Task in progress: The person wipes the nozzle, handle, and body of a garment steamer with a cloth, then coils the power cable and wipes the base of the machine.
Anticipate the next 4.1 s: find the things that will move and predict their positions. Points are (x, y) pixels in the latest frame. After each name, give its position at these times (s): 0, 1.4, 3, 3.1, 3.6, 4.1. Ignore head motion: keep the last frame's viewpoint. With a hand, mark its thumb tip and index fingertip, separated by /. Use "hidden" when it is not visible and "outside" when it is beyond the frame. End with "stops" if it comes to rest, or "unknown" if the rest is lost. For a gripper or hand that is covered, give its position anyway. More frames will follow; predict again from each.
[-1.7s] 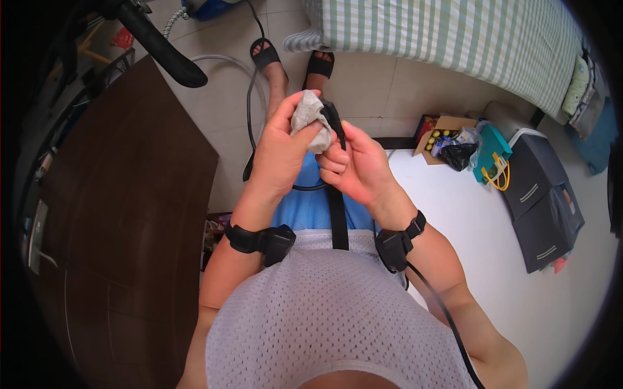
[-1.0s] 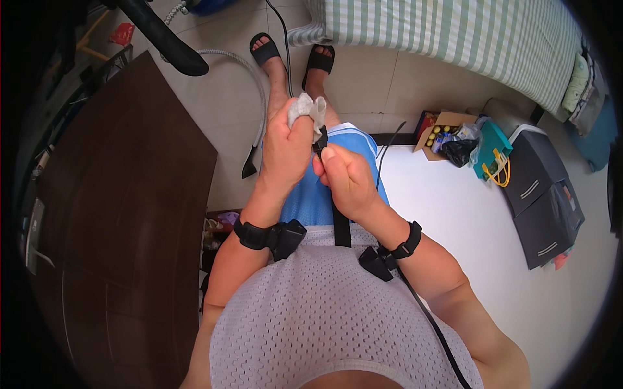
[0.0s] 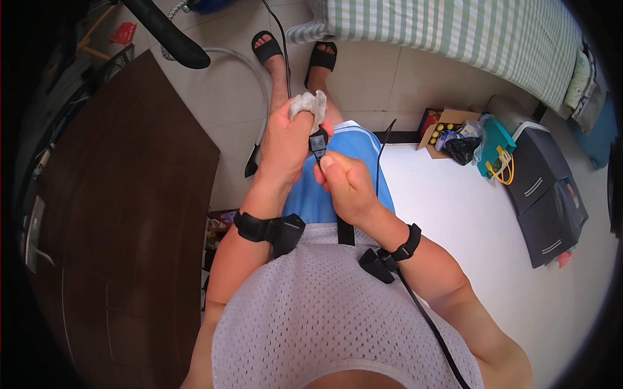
crumpled white cloth: (309, 105) (281, 108) (296, 134) (289, 126) (293, 139) (285, 129)
black power cable with plug: (318, 144) (308, 148) (317, 126) (312, 133) (311, 126) (308, 138)
left hand: (307, 115)/(321, 107) (288, 99)/(310, 96) (302, 129)/(315, 115) (296, 121)/(308, 115) (303, 132)/(309, 108) (290, 125)/(306, 118)
right hand: (325, 158)/(321, 180) (316, 172)/(329, 181) (305, 166)/(323, 163) (303, 170)/(322, 168) (318, 151)/(332, 152) (317, 163)/(331, 163)

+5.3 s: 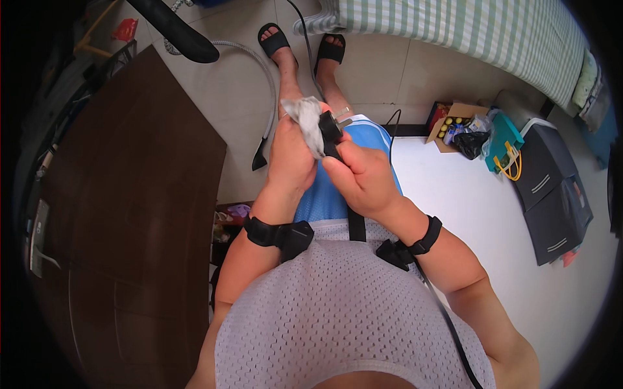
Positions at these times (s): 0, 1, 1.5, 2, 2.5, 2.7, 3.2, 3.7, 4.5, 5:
crumpled white cloth: (307, 119) (230, 111) (184, 147) (216, 173) (310, 159) (321, 141) (316, 104) (322, 119) (334, 134) (482, 75)
black power cable with plug: (329, 129) (359, 94) (404, 84) outside outside stops
steamer nozzle with hose: (260, 155) (260, 155) (260, 155) (260, 155) (260, 155) (260, 155) (260, 155) (257, 159) (220, 264) (52, 234)
left hand: (320, 114)/(331, 108) (225, 116)/(238, 106) (184, 160)/(180, 142) (212, 182)/(209, 167) (296, 154)/(317, 130) (295, 162)/(320, 144) (284, 149)/(290, 145) (266, 135)/(272, 132) (245, 205)/(234, 200) (136, 162)/(124, 165)
right hand: (328, 161)/(342, 167) (347, 130)/(323, 142) (380, 29)/(371, 22) unknown

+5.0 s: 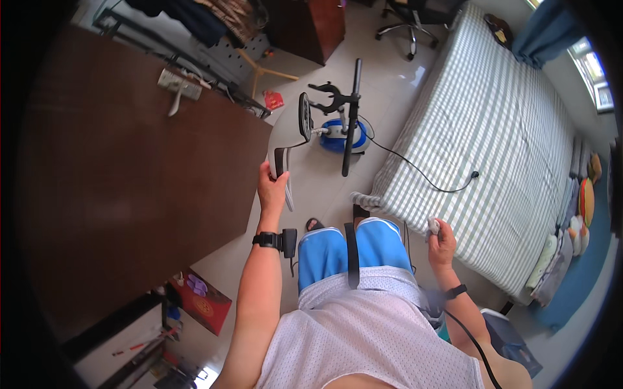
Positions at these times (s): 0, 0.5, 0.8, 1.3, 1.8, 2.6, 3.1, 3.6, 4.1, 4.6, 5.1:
crumpled white cloth: (433, 227) (432, 230) (404, 235) (391, 238) (384, 214) (311, 168) (323, 180) (341, 185) (364, 180) (326, 168) (317, 118)
black power cable with plug: (419, 170) (419, 170) (419, 170) (419, 170) (419, 170) (419, 170) (419, 170) (416, 197) (382, 171) (364, 150) (334, 73)
steamer nozzle with hose: (288, 131) (303, 76) (331, 76) (337, 89) (331, 84) stops
left hand: (286, 172)/(276, 165) (299, 120)/(294, 111) (318, 118)/(318, 106) (328, 133)/(330, 119) (309, 152)/(312, 147) (317, 163)/(319, 166) (327, 176)/(326, 179) (346, 179)/(342, 183) (366, 182)/(371, 178) (335, 167)/(335, 164) (318, 100)/(317, 102)
right hand: (433, 234)/(433, 222) (429, 237)/(432, 226) (403, 238)/(406, 230) (388, 242)/(392, 235) (382, 218)/(387, 211) (390, 186)/(389, 187) (432, 194)/(436, 183) (410, 212)/(413, 214) (382, 195)/(379, 187) (381, 169)/(383, 161) (356, 70)/(353, 62)

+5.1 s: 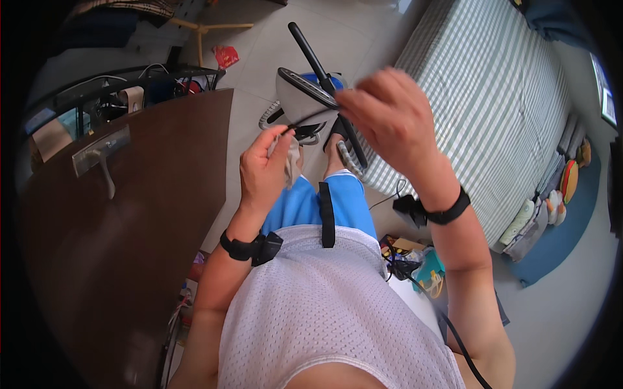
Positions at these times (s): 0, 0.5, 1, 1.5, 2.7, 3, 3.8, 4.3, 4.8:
crumpled white cloth: (291, 163) (280, 136) (280, 144) (269, 155) (253, 241) (235, 227) (194, 156) (183, 112) (211, 73)
black power cable with plug: (313, 115) (263, 68) (299, 133) (299, 140) (293, 111) (361, 85) hidden hidden hidden
steamer nozzle with hose: (304, 97) (304, 97) (304, 97) (304, 97) (329, 121) (415, 135) hidden hidden hidden
blue garment steamer with stand: (319, 86) (319, 86) (319, 86) (324, 86) (316, 86) (320, 94) (271, 126) (252, 114) (269, 61)
left hand: (289, 136)/(287, 130) (266, 100)/(270, 113) (279, 109)/(274, 105) (271, 128)/(267, 121) (245, 225)/(248, 225) (230, 210)/(234, 211) (196, 141)/(198, 148) (192, 98)/(190, 103) (219, 64)/(218, 67)
right hand: (350, 109)/(346, 99) (278, 40)/(271, 37) (366, 77)/(365, 77) (331, 103)/(330, 103) (320, 115)/(325, 113) (357, 124)/(358, 121) (453, 295)/(426, 280) (430, 179)/(437, 165) (478, 300)/(404, 288)

